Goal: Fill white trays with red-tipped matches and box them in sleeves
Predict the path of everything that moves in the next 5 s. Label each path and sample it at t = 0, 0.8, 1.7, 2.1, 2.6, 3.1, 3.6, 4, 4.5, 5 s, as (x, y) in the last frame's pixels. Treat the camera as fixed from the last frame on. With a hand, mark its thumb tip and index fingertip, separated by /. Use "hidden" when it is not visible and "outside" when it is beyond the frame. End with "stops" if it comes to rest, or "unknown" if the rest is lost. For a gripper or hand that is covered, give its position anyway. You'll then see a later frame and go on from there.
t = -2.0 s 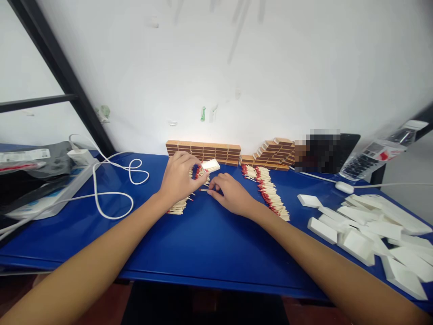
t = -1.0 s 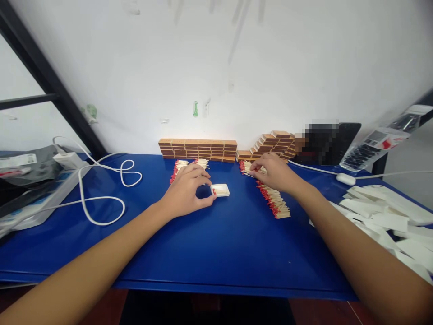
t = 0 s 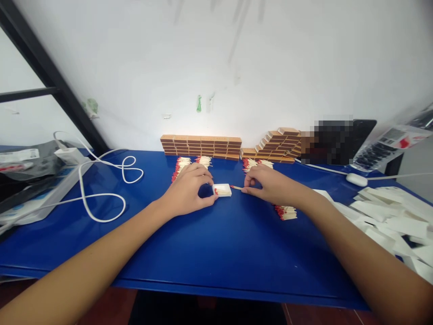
red-tipped match: hidden hidden (245, 184) (250, 174) (249, 178) (225, 188) hidden hidden hidden hidden
red-tipped match: hidden hidden hidden hidden hidden hidden hidden (250, 173) (249, 177) (225, 191)
right hand: (242, 189)/(248, 190) (238, 186)/(242, 189) (250, 183)/(254, 187) (253, 175)/(254, 177) (251, 175)/(253, 179) (232, 186)/(231, 191) (248, 170)/(248, 174) (252, 172)/(252, 175) (248, 174)/(252, 178) (226, 190)/(228, 194)

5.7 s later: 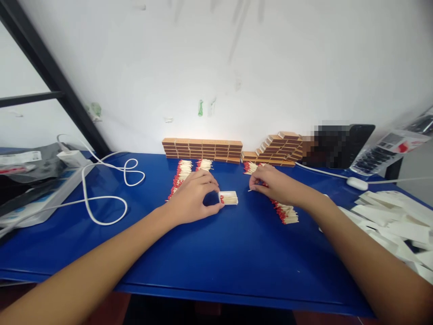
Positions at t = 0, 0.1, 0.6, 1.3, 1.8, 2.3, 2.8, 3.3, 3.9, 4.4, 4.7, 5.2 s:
small bunch of red-tipped matches: (252, 190) (251, 189) (250, 179) (249, 175) (245, 178) (226, 193) (226, 195) hidden hidden hidden hidden hidden
right hand: (251, 186)/(252, 189) (250, 185)/(252, 190) (247, 178)/(250, 181) (255, 175)/(254, 178) (246, 177)/(251, 181) (228, 193)/(230, 195) (230, 194)/(232, 198) (251, 173)/(253, 176) (249, 179)/(254, 182) (251, 177)/(256, 182) (251, 178)/(255, 183) (249, 182)/(253, 187)

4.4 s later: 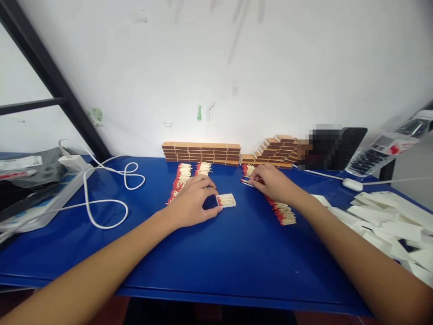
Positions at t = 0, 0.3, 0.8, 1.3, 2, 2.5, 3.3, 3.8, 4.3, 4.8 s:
small bunch of red-tipped matches: (247, 182) (246, 183) (244, 185) (228, 199) hidden hidden hidden hidden hidden hidden
red-tipped match: hidden hidden hidden hidden (247, 181) (235, 190) hidden hidden hidden hidden
red-tipped match: hidden hidden hidden hidden hidden hidden (248, 177) (235, 186) hidden hidden
right hand: (250, 180)/(254, 185) (250, 181)/(254, 186) (248, 185)/(252, 190) (232, 197)/(236, 201) (251, 181)/(253, 183) (240, 189)/(243, 193) (251, 177)/(252, 179) (237, 187)/(241, 190) (239, 181)/(242, 185) (250, 176)/(255, 184)

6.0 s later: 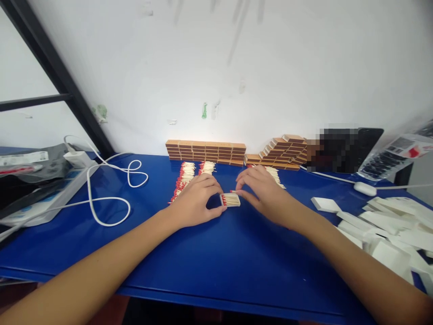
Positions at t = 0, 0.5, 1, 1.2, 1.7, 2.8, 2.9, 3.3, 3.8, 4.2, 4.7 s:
red-tipped match: hidden hidden hidden hidden hidden (253, 180) (253, 181) (251, 183) (231, 197) hidden hidden
right hand: (238, 190)/(239, 194) (234, 196)/(233, 201) (239, 190)/(240, 194) (237, 196)/(239, 199) (235, 200)/(237, 205) (258, 175)/(257, 178) (259, 177)/(258, 179) (255, 182)/(259, 187) (236, 198)/(239, 203) (239, 193)/(239, 197) (256, 178)/(249, 174)

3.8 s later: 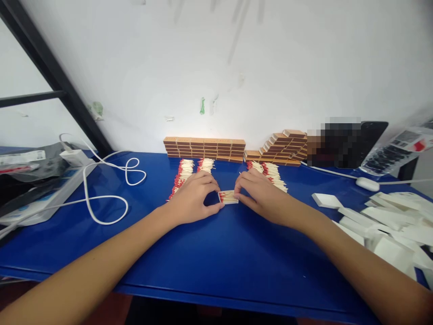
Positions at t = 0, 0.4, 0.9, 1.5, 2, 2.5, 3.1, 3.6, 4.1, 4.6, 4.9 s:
red-tipped match: hidden hidden hidden (252, 178) (231, 192) (229, 196) hidden hidden hidden hidden hidden
red-tipped match: hidden hidden hidden hidden hidden hidden (253, 175) (253, 177) (240, 182) (229, 195) (228, 196)
right hand: (235, 194)/(238, 199) (238, 189)/(237, 194) (255, 174)/(249, 170) (253, 175)/(255, 179) (235, 191)/(237, 196) (233, 195)/(233, 200) (255, 176)/(249, 173) (256, 176)/(260, 180) (247, 180)/(250, 186) (235, 195)/(238, 202) (235, 199)/(238, 205)

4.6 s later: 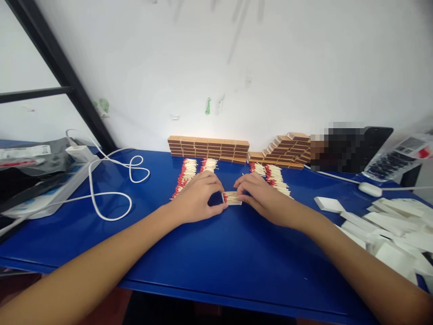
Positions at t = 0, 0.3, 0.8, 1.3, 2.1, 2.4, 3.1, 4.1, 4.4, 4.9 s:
red-tipped match: hidden hidden hidden (249, 185) (245, 183) (233, 194) hidden hidden hidden hidden
red-tipped match: (244, 176) (244, 176) (244, 176) (244, 176) (246, 181) (233, 194) hidden hidden hidden hidden
right hand: (238, 195)/(241, 202) (238, 199)/(241, 205) (253, 176)/(250, 178) (253, 180)/(254, 185) (250, 180)/(252, 185) (239, 192)/(240, 196) (239, 191)/(239, 195) (235, 192)/(229, 197) (237, 193)/(229, 196) (265, 173)/(262, 174)

